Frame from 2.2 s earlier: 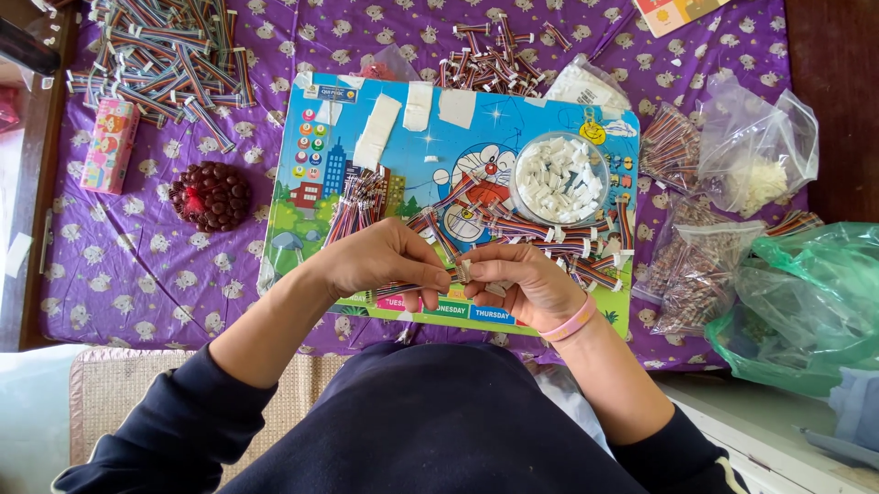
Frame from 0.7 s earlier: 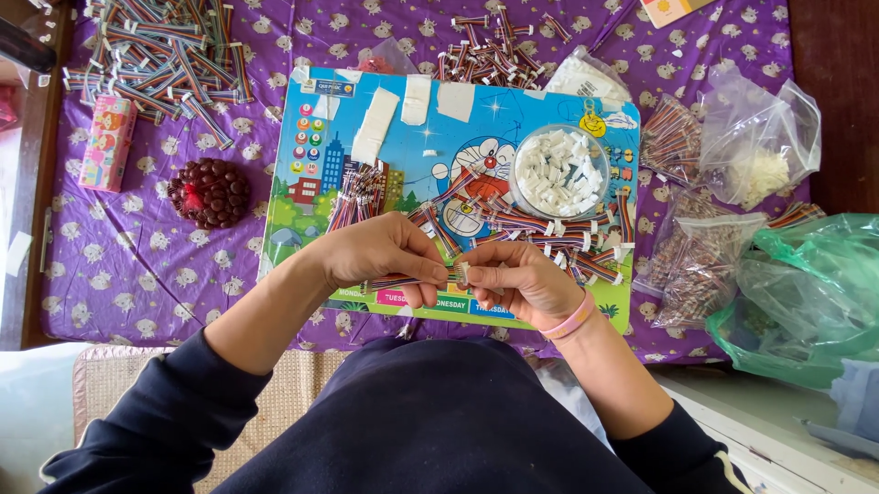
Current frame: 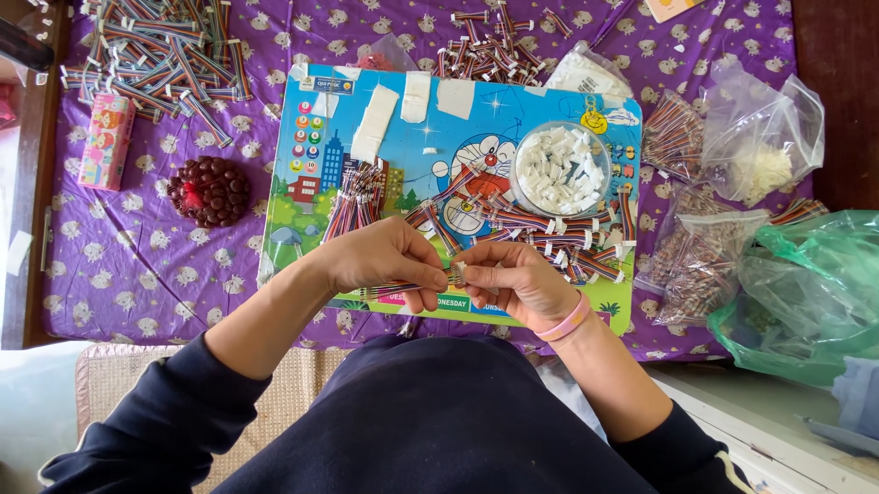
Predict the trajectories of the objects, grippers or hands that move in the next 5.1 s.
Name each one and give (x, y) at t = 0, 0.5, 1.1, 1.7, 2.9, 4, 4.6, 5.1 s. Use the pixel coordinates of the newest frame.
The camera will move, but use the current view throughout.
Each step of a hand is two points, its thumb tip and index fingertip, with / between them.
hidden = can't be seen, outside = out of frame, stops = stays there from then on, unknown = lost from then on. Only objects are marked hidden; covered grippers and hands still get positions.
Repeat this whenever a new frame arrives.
multicolored ribbon cable: (409, 284) (411, 282) (409, 281) (411, 279) (423, 267) (431, 259) (436, 248) (491, 228)
small white plastic connector: (460, 274) (460, 267) (460, 266) (458, 268) (459, 255) (459, 250) (458, 246) hidden
left hand: (444, 287)/(449, 288) (444, 281)/(447, 282) (446, 281)/(448, 283) (441, 277)/(445, 282) (439, 242)/(447, 257) (448, 254)/(454, 276) (447, 248)/(444, 250) (434, 201)/(432, 204)
right hand: (467, 275)/(460, 264) (466, 273)/(459, 261) (470, 272)/(455, 258) (460, 273)/(456, 258) (460, 260)/(457, 248) (459, 255)/(458, 244) (459, 249)/(458, 239) (521, 237)/(524, 230)

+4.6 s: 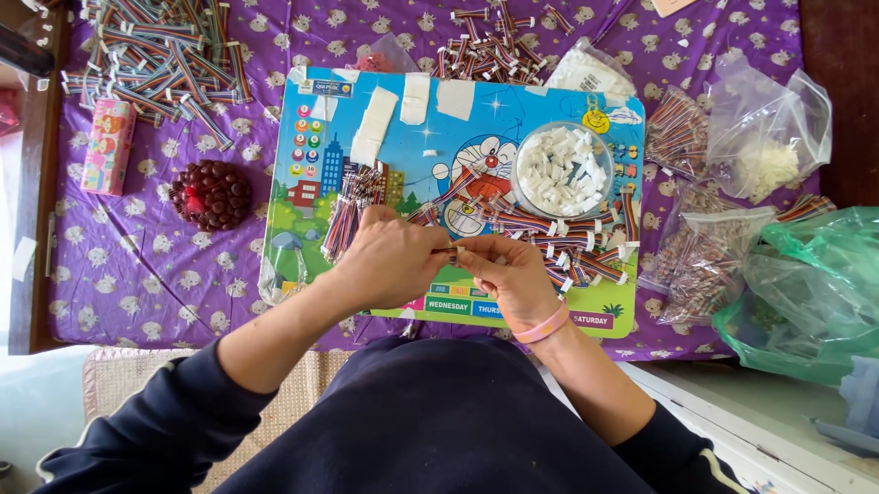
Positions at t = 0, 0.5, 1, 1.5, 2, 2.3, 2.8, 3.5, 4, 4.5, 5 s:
multicolored ribbon cable: (434, 255) (490, 233) hidden hidden hidden hidden hidden hidden hidden hidden hidden
multicolored ribbon cable: (452, 192) (452, 192) (489, 200) (491, 203) (450, 219) (460, 261) (448, 273) (428, 273) (427, 279) (415, 280) (411, 282)
small white plastic connector: hidden hidden hidden hidden hidden hidden hidden (485, 249) (470, 255) (471, 263) (469, 267)
left hand: (444, 256)/(442, 257) (432, 205)/(431, 208) (433, 198)/(429, 199) (423, 200)/(424, 180) (455, 196)/(468, 202) (490, 241)/(493, 258) (478, 245)/(482, 260) (453, 258)/(465, 255) (459, 267)/(471, 266) (455, 277)/(464, 279) (451, 280)/(462, 283)
right hand: (456, 256)/(456, 246) (521, 241)/(523, 234) (511, 205)/(516, 189) (497, 222)/(497, 228) (458, 253)/(453, 259) (483, 211)/(482, 238) (467, 210)/(463, 223) (484, 238)/(465, 225) (480, 250)/(460, 241) (483, 263)/(468, 252) (480, 270)/(466, 257)

